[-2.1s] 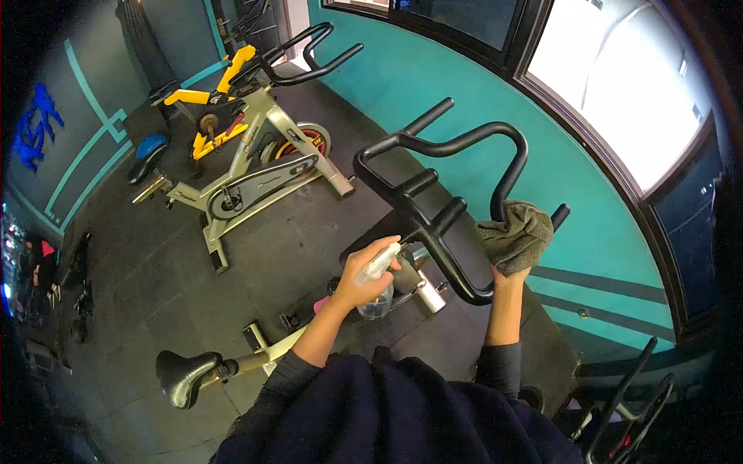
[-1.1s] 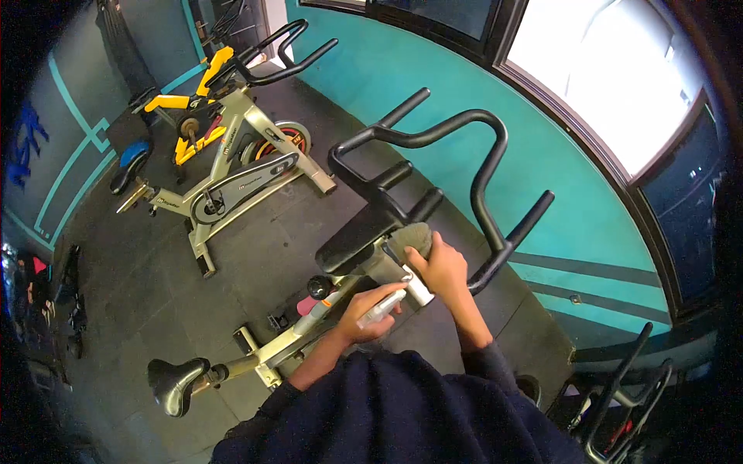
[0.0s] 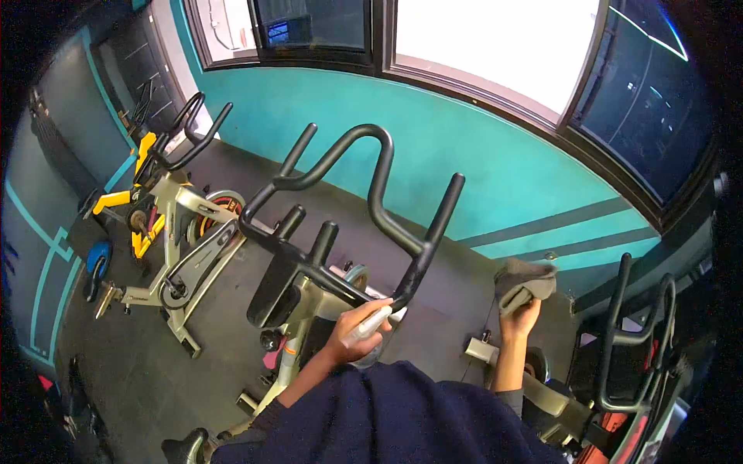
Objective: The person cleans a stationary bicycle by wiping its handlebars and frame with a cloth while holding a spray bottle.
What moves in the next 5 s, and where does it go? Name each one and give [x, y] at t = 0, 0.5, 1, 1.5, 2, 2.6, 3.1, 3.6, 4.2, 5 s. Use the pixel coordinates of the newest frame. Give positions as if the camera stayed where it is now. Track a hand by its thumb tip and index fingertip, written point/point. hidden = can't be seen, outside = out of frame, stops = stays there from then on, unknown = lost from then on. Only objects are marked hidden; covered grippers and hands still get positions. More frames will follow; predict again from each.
olive-gray cloth: [524, 284] [420, 259] [445, 195] [425, 245] [417, 274] [446, 194] [422, 257] [413, 276] [439, 214] [422, 252]
clear spray bottle with white nozzle: [367, 335] [379, 324] [378, 324] [379, 330] [375, 326] [372, 327] [376, 329] [375, 328] [376, 327] [370, 329]
left hand: [375, 333]/[389, 300] [390, 322]/[404, 290] [392, 322]/[406, 289] [391, 322]/[404, 291] [387, 321]/[400, 289] [387, 322]/[400, 292] [386, 323]/[401, 292] [386, 324]/[401, 294] stops
right hand: [537, 290]/[529, 276] [418, 262]/[428, 255] [448, 180]/[455, 184] [430, 240]/[427, 237] [413, 271]/[420, 270] [446, 182]/[462, 187] [426, 254]/[422, 251] [407, 277]/[409, 279] [438, 205]/[452, 208] [425, 248]/[429, 243]

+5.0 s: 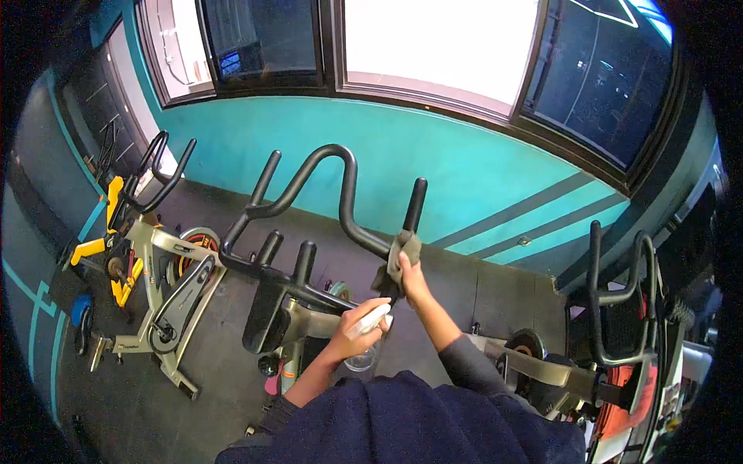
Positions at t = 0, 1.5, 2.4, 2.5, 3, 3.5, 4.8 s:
olive-gray cloth: [398, 258] [353, 242] [349, 230] [361, 242] [348, 235] [349, 190] [298, 185]
clear spray bottle with white nozzle: [363, 335] [347, 332] [350, 330] [351, 329] [352, 328] [347, 327] [339, 315]
left hand: [379, 329]/[389, 301] [360, 321]/[364, 289] [363, 320]/[368, 289] [363, 319]/[368, 289] [365, 320]/[370, 290] [359, 321]/[366, 289] [349, 317]/[358, 283]
right hand: [400, 253]/[404, 248] [351, 250]/[368, 228] [352, 249]/[360, 226] [367, 260]/[370, 227] [344, 239]/[364, 227] [340, 164]/[360, 170] [297, 194]/[294, 172]

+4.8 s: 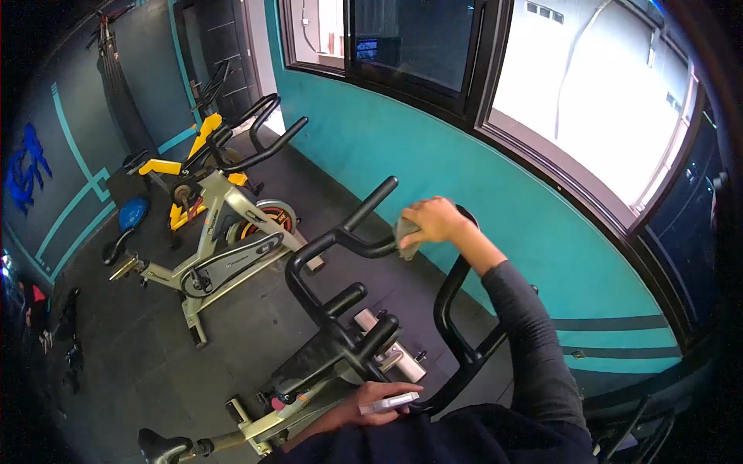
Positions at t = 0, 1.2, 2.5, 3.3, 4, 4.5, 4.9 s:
olive-gray cloth: [406, 235] [452, 217] [460, 257] [499, 413] [436, 436] [436, 459] outside
clear spray bottle with white nozzle: [385, 407] [374, 411] [374, 412] [381, 445] outside outside outside
left hand: [394, 412]/[422, 387] [392, 409]/[417, 389] [391, 410]/[416, 390] [392, 444]/[429, 424] outside/[410, 441] outside/[416, 462] outside
right hand: [401, 248]/[407, 216] [463, 217]/[480, 213] [447, 265]/[477, 253] [531, 402]/[509, 380] [490, 412]/[469, 396] [465, 448]/[472, 436] [484, 449]/[492, 443]

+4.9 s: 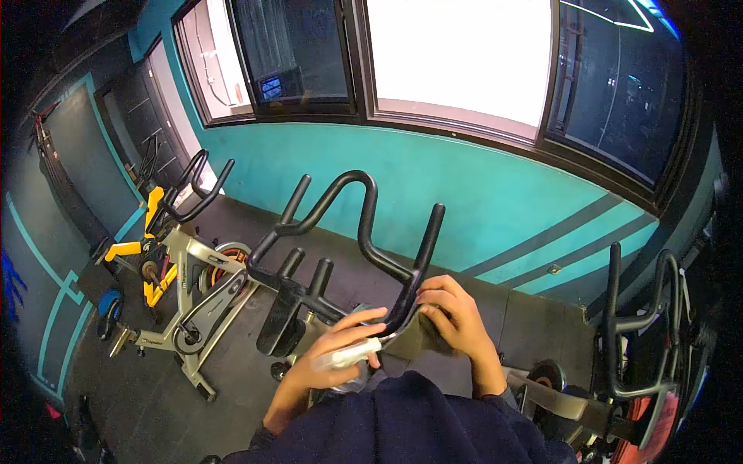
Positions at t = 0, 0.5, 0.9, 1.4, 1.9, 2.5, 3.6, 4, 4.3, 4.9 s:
olive-gray cloth: [418, 334] [402, 350] [392, 349] [377, 334] [402, 334] [397, 337] [381, 339] [361, 264] [376, 309] [378, 331]
clear spray bottle with white nozzle: [347, 364] [353, 366] [351, 371] [338, 367] [336, 367] [348, 371] [282, 358] [265, 301] [301, 368] [315, 369]
left hand: [354, 369]/[385, 329] [361, 371]/[391, 329] [357, 373]/[383, 340] [345, 373]/[362, 328] [346, 370]/[368, 332] [357, 375]/[373, 313] [288, 362]/[326, 331] [275, 313]/[306, 251] [315, 380]/[348, 346] [330, 373]/[348, 340]
right hand: [421, 309]/[422, 298] [401, 328]/[394, 324] [395, 333]/[383, 332] [399, 335]/[397, 330] [411, 313]/[412, 306] [410, 317]/[405, 308] [444, 300]/[439, 276] [439, 213]/[439, 204] [449, 320]/[445, 314] [421, 316]/[417, 308]

